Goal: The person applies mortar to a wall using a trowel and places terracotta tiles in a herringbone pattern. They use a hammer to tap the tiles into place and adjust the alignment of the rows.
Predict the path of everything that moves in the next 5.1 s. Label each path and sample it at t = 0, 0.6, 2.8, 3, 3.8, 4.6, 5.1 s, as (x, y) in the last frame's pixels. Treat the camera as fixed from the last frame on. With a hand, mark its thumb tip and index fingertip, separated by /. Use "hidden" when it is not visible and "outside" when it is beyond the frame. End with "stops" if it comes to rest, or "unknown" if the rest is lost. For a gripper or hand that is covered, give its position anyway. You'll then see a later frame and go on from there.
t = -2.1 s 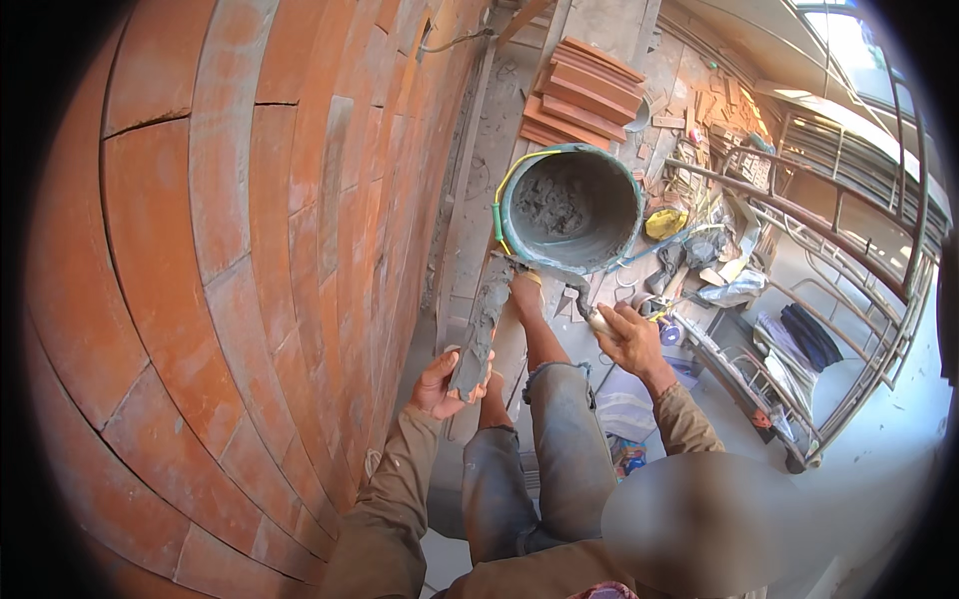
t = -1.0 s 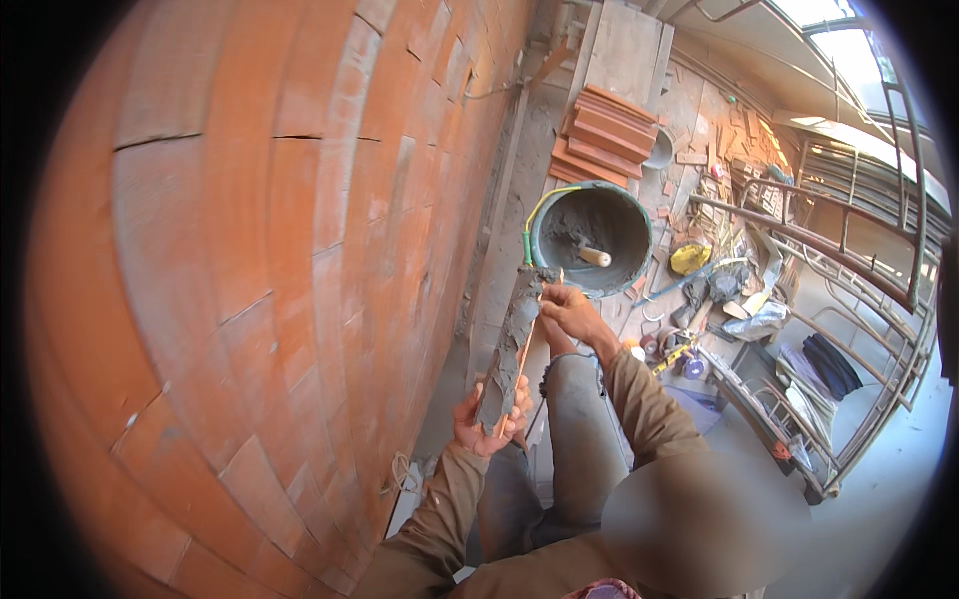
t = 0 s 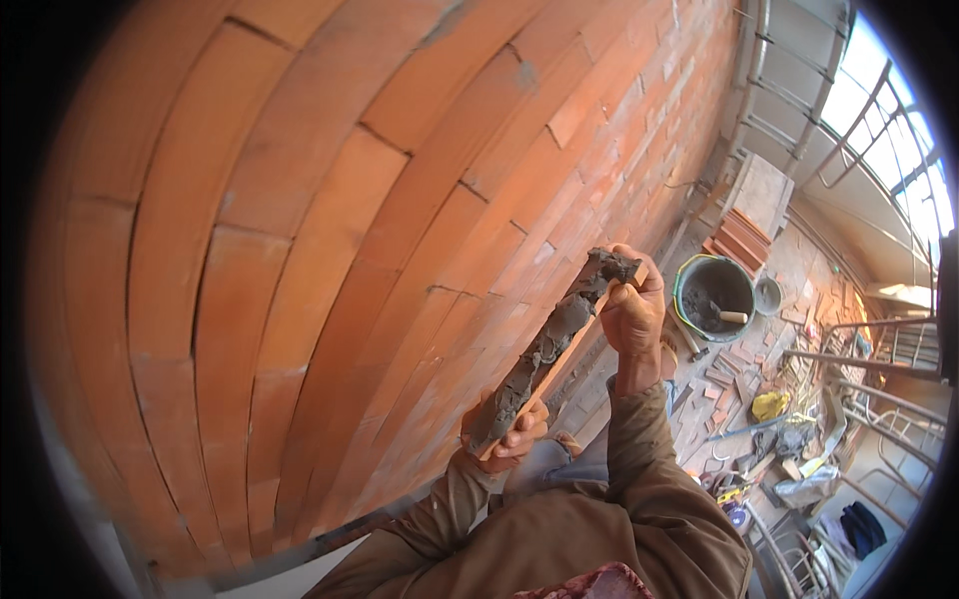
notched terracotta tile with mortar: (551, 347) (383, 380) hidden hidden (138, 543) (129, 533) (127, 525)
left hand: (481, 386)/(528, 408) (338, 476)/(337, 453) unknown
right hand: (617, 293)/(621, 250) (445, 320)/(462, 250) unknown

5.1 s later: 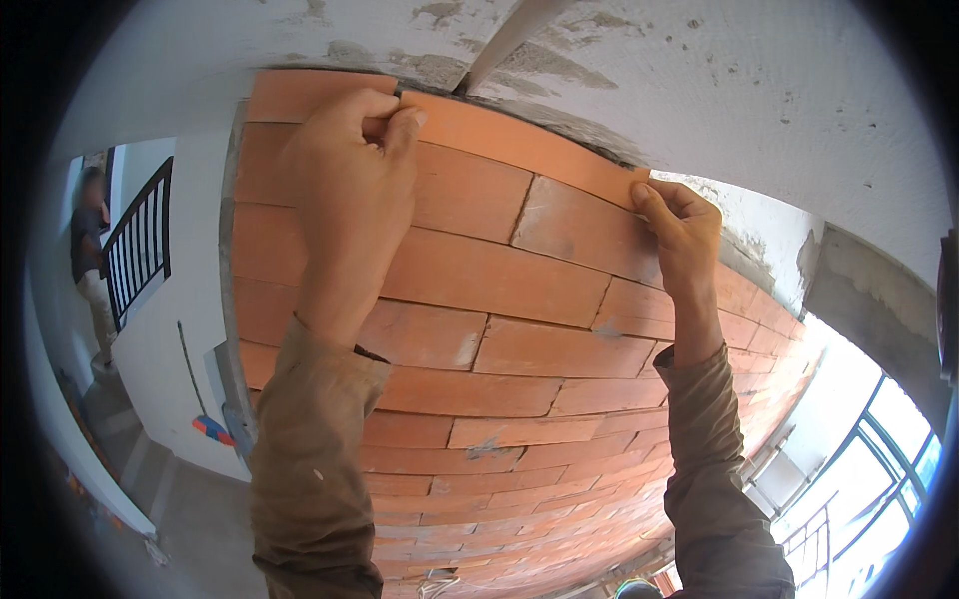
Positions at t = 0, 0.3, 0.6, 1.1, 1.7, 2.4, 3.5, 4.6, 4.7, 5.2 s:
notched terracotta tile with mortar: (527, 144) (526, 142) (526, 143) (520, 142) (518, 141) (532, 146) (577, 329) (589, 567) (598, 572) (603, 575)
left hand: (414, 114)/(398, 106) (410, 128)/(402, 111) (414, 131)/(400, 123) (406, 140)/(396, 144) (408, 142)/(392, 130) (428, 162)/(399, 126) (447, 352)/(435, 327) (529, 553)/(532, 567) (548, 561)/(547, 574) (589, 567)/(586, 572)
right hand: (638, 190)/(638, 186) (636, 193)/(636, 186) (632, 195)/(632, 189) (630, 194)/(630, 190) (634, 183)/(629, 197) (656, 185)/(641, 197) (694, 349)/(689, 335) (628, 570)/(632, 557) (632, 578)/(636, 561) outside

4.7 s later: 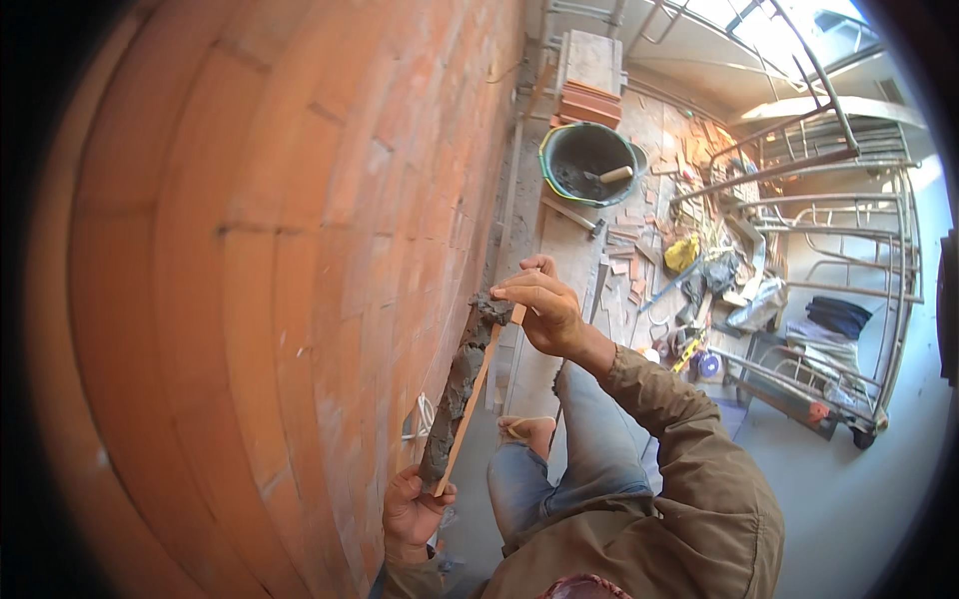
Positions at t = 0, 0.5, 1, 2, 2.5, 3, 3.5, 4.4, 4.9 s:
notched terracotta tile with mortar: (468, 389) (496, 249) (515, 295) (525, 296) (529, 291) (528, 275) (536, 226) (556, 197) (545, 183)
steel trowel with wooden handle: (599, 178) (599, 178) (598, 189) (592, 184) (590, 184) (582, 186) (597, 202) (567, 242) (587, 244)
left hand: (407, 477)/(430, 466) (463, 306)/(470, 303) (495, 332)/(500, 330) (509, 328)/(513, 328) (517, 322)/(519, 322) (516, 306)/(518, 306) (530, 253)/(532, 254) (546, 220)/(548, 223) (530, 209)/(532, 210)
right hand: (527, 298)/(497, 296) (571, 197)/(570, 185) (606, 192)/(610, 189) (602, 190)/(606, 193) (596, 197)/(599, 203) (592, 196)/(597, 201) (609, 231)/(613, 221) (552, 281)/(570, 262) (577, 282)/(589, 269)

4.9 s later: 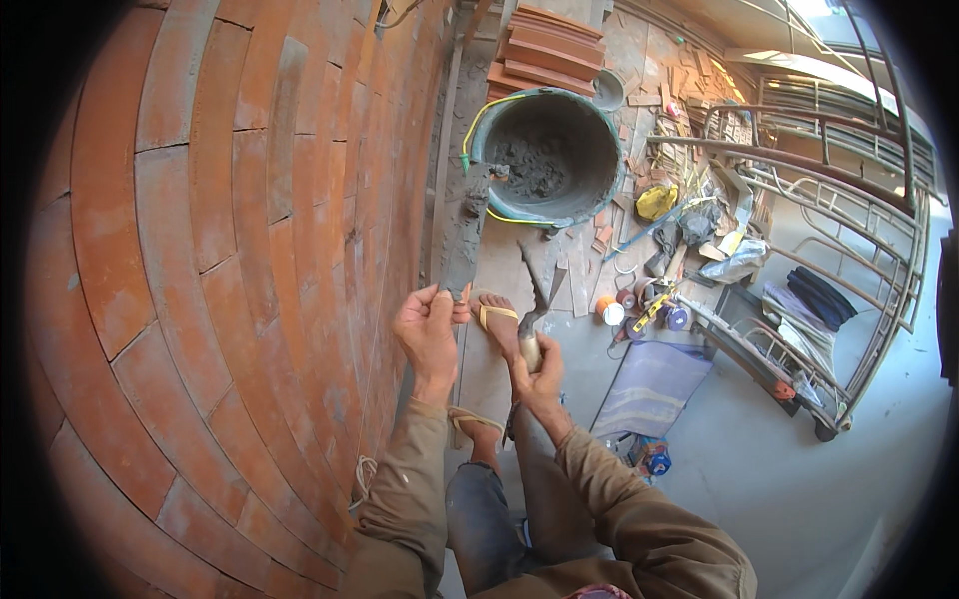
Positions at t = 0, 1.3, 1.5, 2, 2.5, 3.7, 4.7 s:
notched terracotta tile with mortar: (466, 232) (435, 289) (439, 314) (443, 325) (439, 324) (445, 301) (465, 212)
steel trowel with wooden handle: (535, 307) (558, 175) (542, 175) (531, 187) (567, 162) (546, 190) (492, 291)
left hand: (441, 291)/(446, 286) (412, 347)/(417, 340) (417, 373)/(423, 368) (425, 381)/(429, 375) (422, 378)/(427, 374) (428, 354)/(432, 351) (441, 263)/(447, 264)
right hand: (520, 353)/(537, 334) (565, 197)/(570, 204) (551, 188)/(554, 195) (545, 195)/(554, 198) (575, 174)/(580, 180) (556, 197)/(566, 199) (477, 333)/(497, 313)

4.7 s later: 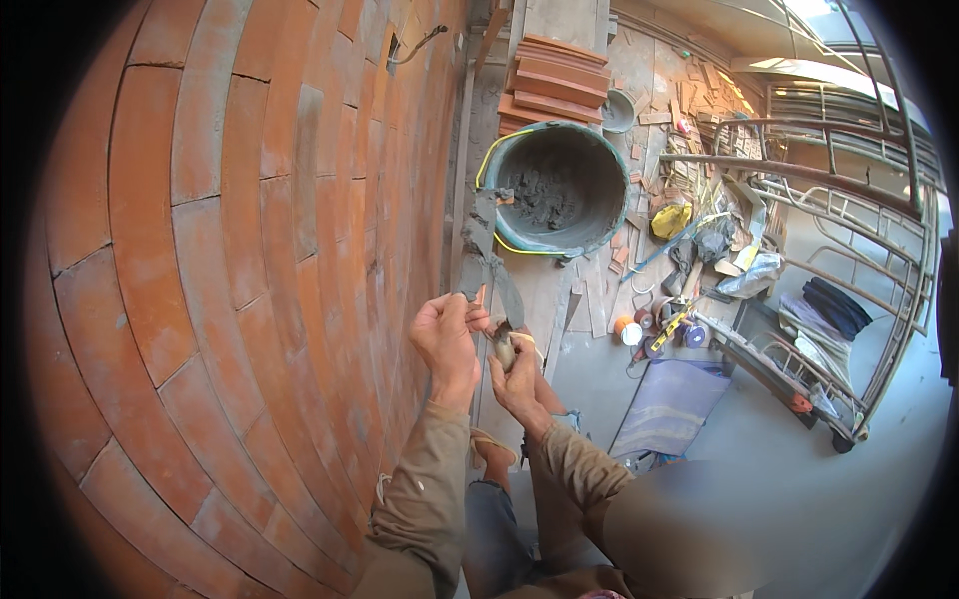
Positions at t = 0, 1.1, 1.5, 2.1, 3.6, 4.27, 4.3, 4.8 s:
notched terracotta tile with mortar: (478, 247) (452, 276) (465, 303) (444, 331) (488, 257) (436, 351) (433, 361) (395, 528)
steel trowel with wooden handle: (506, 317) (523, 324) (519, 361) (558, 203) (508, 332) (576, 214) (573, 211) (532, 349)
left hand: (457, 295)/(462, 296) (438, 323)/(434, 322) (439, 338)/(439, 338) (427, 374)/(431, 373) (461, 294)/(465, 299) (412, 406)/(418, 406) (411, 415)/(417, 415) (381, 591)/(385, 583)
right hand: (493, 357)/(511, 338) (560, 351)/(546, 359) (561, 373)/(552, 390) (571, 218)/(575, 222) (503, 354)/(522, 341) (568, 224)/(581, 229) (570, 222)/(584, 224) (417, 465)/(411, 434)

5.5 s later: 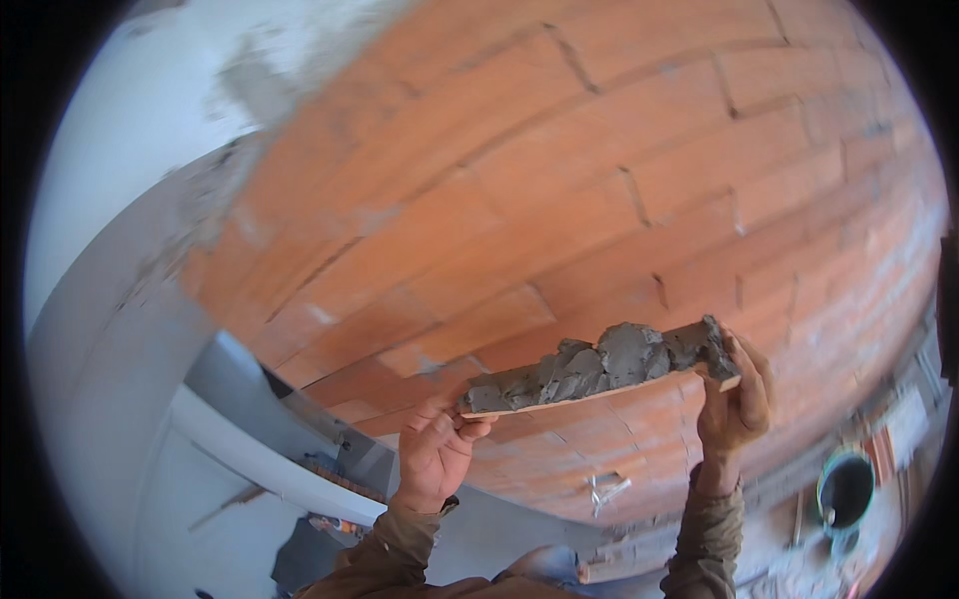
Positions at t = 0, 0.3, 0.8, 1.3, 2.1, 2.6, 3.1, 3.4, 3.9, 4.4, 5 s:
notched terracotta tile with mortar: (596, 371) (434, 316) (274, 218) (267, 204) (264, 190) (270, 184) stops
left hand: (443, 412)/(459, 397) (350, 392)/(348, 366) (237, 304)/(246, 287) (236, 267)/(242, 258) (232, 250)/(236, 249) (235, 242)/(240, 251) (233, 239)/(234, 242) (235, 234)/(239, 247) (237, 253)/(227, 243) (237, 261)/(231, 249) (240, 264)/(231, 248)
right hand: (698, 364)/(728, 338) (569, 269)/(555, 231) (326, 166)/(316, 131) (314, 137)/(327, 106) (308, 110)/(334, 88) (319, 95)/(350, 77) (322, 90)/(357, 78) (320, 91)/(358, 81) (324, 92)/(362, 68) (328, 79)/(364, 67) (329, 73)/(361, 67)

